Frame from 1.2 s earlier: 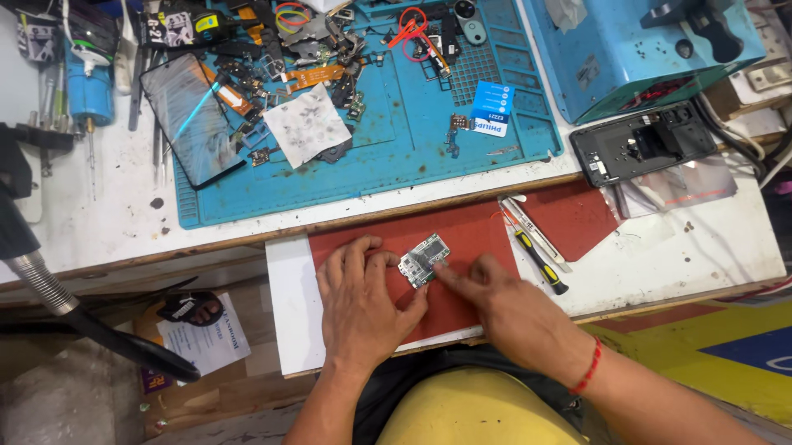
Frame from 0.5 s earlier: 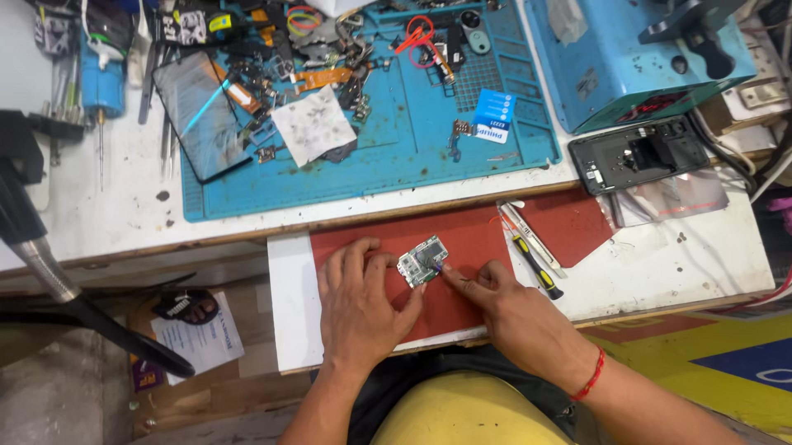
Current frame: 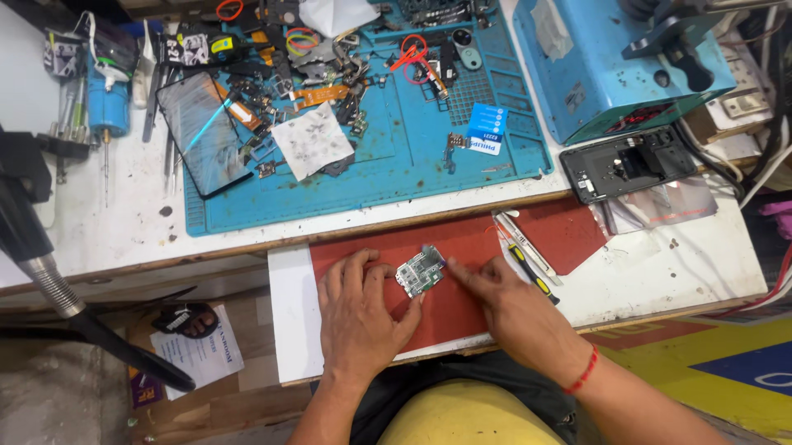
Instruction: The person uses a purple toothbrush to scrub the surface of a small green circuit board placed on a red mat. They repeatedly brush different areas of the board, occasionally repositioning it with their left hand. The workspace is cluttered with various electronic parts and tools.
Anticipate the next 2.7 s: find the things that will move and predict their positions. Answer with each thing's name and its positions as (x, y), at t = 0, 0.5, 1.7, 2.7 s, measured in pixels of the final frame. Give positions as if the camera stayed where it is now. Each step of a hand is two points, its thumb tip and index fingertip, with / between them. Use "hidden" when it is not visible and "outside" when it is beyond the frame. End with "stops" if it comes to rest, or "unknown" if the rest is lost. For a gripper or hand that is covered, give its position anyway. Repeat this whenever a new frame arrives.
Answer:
purple toothbrush: (441, 260) (439, 254) (431, 261) (425, 284)
right hand: (485, 299)/(449, 260) (488, 307)/(446, 262) (477, 300)/(440, 264) (481, 322)/(432, 284)

